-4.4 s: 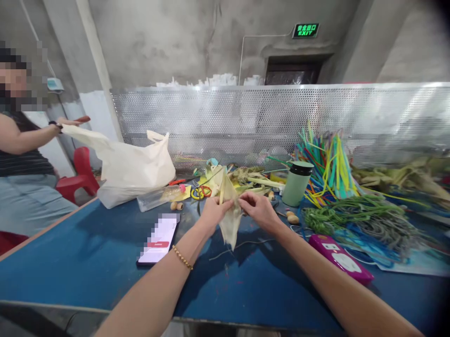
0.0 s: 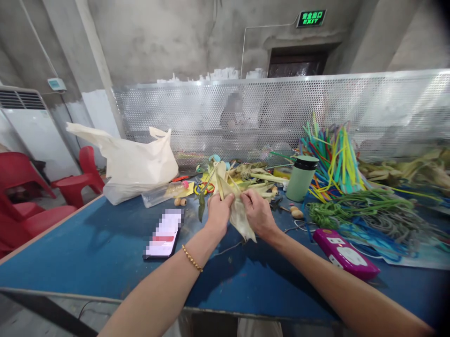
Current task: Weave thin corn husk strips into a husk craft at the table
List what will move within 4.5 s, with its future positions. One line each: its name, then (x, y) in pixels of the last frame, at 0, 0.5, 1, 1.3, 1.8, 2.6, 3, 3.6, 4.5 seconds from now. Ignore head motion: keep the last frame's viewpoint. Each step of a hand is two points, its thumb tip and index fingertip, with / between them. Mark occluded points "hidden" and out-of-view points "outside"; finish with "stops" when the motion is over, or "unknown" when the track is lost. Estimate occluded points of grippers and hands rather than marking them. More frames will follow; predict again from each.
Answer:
wide pale corn husk: (236, 210) (230, 206) (224, 203) (229, 212) (235, 213) (237, 219) (236, 217) (234, 215) (223, 194)
thin corn husk strip: hidden (251, 181) (266, 200) (259, 225) stops
thin corn husk strip: hidden hidden hidden hidden hidden hidden hidden (245, 184) (263, 176)
right hand: (243, 194)/(242, 201) (248, 185)/(246, 190) (258, 187)/(256, 187) (253, 189)/(251, 194) (240, 196)/(243, 204) (239, 199)/(243, 204) (238, 198)/(241, 202) (236, 195)/(238, 198) (258, 182)/(259, 185)

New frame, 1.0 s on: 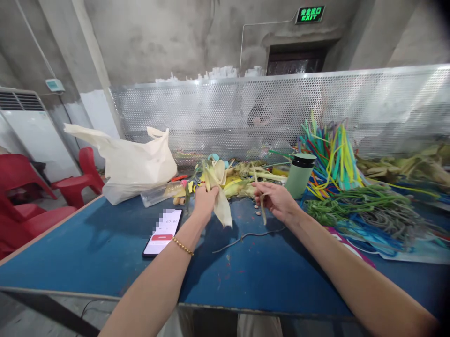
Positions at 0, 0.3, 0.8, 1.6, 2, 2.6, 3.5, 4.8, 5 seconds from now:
wide pale corn husk: (221, 201) (227, 210) (232, 211) (235, 216) (234, 215) (231, 213) (221, 193) (236, 215) (236, 219)
thin corn husk strip: (260, 197) (253, 221) stops
thin corn husk strip: hidden hidden hidden hidden hidden (241, 182) (259, 173) (259, 225) (259, 225)
left hand: (220, 188)/(218, 188) (234, 197)/(231, 197) (238, 194)/(233, 198) (238, 198)/(236, 199) (237, 196)/(236, 196) (226, 193)/(224, 196) (207, 183)/(206, 184) (237, 197)/(234, 201) (236, 199)/(236, 200)
right hand: (255, 184)/(253, 185) (250, 186)/(248, 192) (237, 194)/(240, 202) (237, 197)/(241, 201) (235, 195)/(238, 200) (233, 193)/(235, 196) (255, 180)/(256, 183) (235, 196)/(241, 199) (235, 197)/(242, 201)

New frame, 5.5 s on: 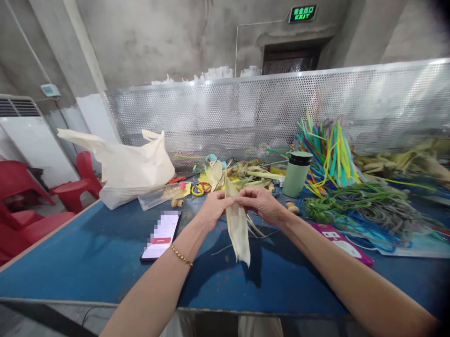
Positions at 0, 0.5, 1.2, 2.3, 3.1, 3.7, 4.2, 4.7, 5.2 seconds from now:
wide pale corn husk: (236, 223) (232, 214) (222, 198) (235, 213) (237, 219) (234, 217) (234, 216) (230, 214) (233, 211)
thin corn husk strip: hidden (231, 186) (263, 166) (263, 224) stops
left hand: (240, 201)/(238, 200) (232, 198)/(230, 199) (211, 189)/(212, 191) (235, 194)/(231, 202) (237, 199)/(230, 204) (235, 197)/(230, 202) (230, 199)/(226, 203) (229, 197)/(225, 203) (229, 195)/(225, 201)
right hand: (235, 199)/(240, 202) (237, 195)/(237, 199) (262, 175)/(270, 182) (234, 197)/(239, 204) (233, 198)/(239, 204) (232, 196)/(235, 202) (229, 198)/(235, 202) (232, 194)/(234, 201) (229, 201)/(236, 207)

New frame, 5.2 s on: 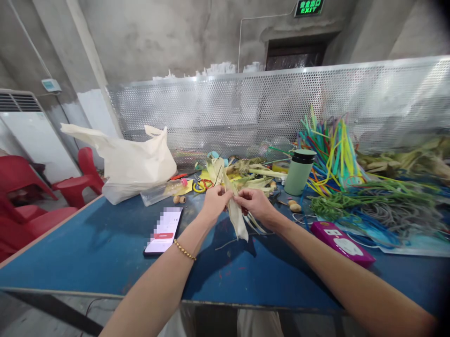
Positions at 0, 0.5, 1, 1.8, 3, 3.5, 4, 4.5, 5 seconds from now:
wide pale corn husk: (235, 208) (234, 206) (230, 202) (228, 192) (216, 185) (214, 181) (212, 177) stops
thin corn husk strip: (259, 227) (259, 227) (259, 227) (259, 227) (259, 227) (259, 227) (259, 227) (259, 227) (252, 214)
thin corn husk strip: (266, 221) (266, 221) (266, 221) (266, 221) (266, 221) (266, 221) (266, 221) (266, 221) (256, 215)
thin corn husk strip: hidden hidden hidden hidden (296, 149) (256, 178) (254, 175) (227, 204) (229, 208)
left hand: (232, 192)/(228, 197) (232, 195)/(230, 198) (237, 192)/(230, 198) (232, 193)/(230, 197) (220, 192)/(220, 193) unknown
right hand: (231, 198)/(239, 204) (232, 199)/(238, 204) (230, 195)/(237, 201) (230, 198)/(238, 204) (273, 164)/(278, 169) (252, 189)/(252, 191) (242, 192)/(245, 196) (257, 210)/(268, 216) (253, 217)/(256, 220)

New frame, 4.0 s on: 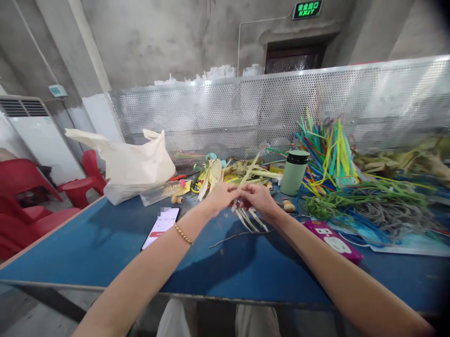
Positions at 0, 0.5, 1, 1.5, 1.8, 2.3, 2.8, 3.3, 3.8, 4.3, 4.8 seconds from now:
thin corn husk strip: (243, 221) (243, 221) (243, 221) (243, 221) (243, 221) (243, 221) (243, 221) (243, 221) (243, 221) (231, 204) (213, 186)
thin corn husk strip: (250, 221) (250, 221) (239, 211) (230, 193) (224, 185) (236, 180) (226, 180) (239, 189) (215, 181) (188, 177) (202, 184)
thin corn husk strip: (259, 221) (259, 221) (249, 214) (243, 189) (237, 183) (251, 173) (241, 179) (245, 204) hidden hidden hidden
thin corn husk strip: (246, 176) (222, 204) (223, 208) (226, 198) (222, 186) (201, 179) (194, 168) (207, 184) (220, 188) (196, 174) (216, 185)
left hand: (243, 192)/(241, 197) (227, 207)/(228, 202) (229, 214)/(230, 208) (233, 202)/(231, 204) (237, 200)/(228, 203) (214, 190)/(213, 192) (195, 178)/(199, 180) (216, 190)/(221, 192) (225, 191)/(227, 198) (210, 183)/(211, 188) (225, 192)/(228, 198)
right hand: (235, 192)/(238, 196) (250, 210)/(261, 216) (247, 216)/(249, 219) (242, 199)/(246, 201) (233, 200)/(238, 201) (244, 192)/(244, 191) (235, 190)/(243, 197) (247, 199)/(254, 205) (223, 188)/(225, 197) (227, 205)/(233, 206) (218, 178)/(223, 181)

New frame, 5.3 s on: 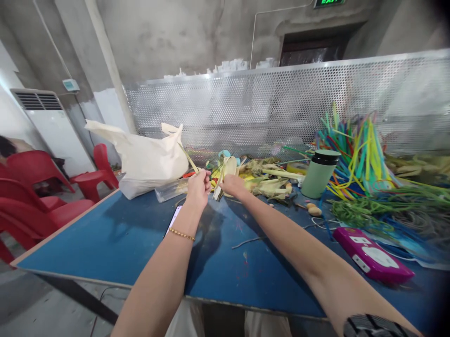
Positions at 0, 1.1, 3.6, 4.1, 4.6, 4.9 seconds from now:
wide pale corn husk: (222, 180) (248, 184) (212, 181) (209, 187) (238, 173) (238, 176)
thin corn husk strip: (192, 163) (236, 169) (198, 159) (196, 165) (221, 167) (231, 171)
thin corn husk strip: (192, 163) (229, 170) (193, 159) (196, 165) (218, 168) (223, 172)
thin corn husk strip: (192, 163) (229, 170) (193, 159) (196, 165) (218, 168) (223, 172)
thin corn husk strip: hidden hidden (266, 175) (211, 184) (243, 163) (264, 169)
left hand: (208, 168)/(208, 174) (250, 193)/(239, 195) (211, 168)/(206, 171) (215, 174)/(208, 177) (237, 178)/(236, 185) (241, 183)/(241, 191)
right hand: (220, 185)/(223, 186) (249, 192)/(257, 198) (261, 178)/(265, 184) (203, 185)/(206, 186) (239, 180)/(244, 182) (256, 186)/(257, 188)

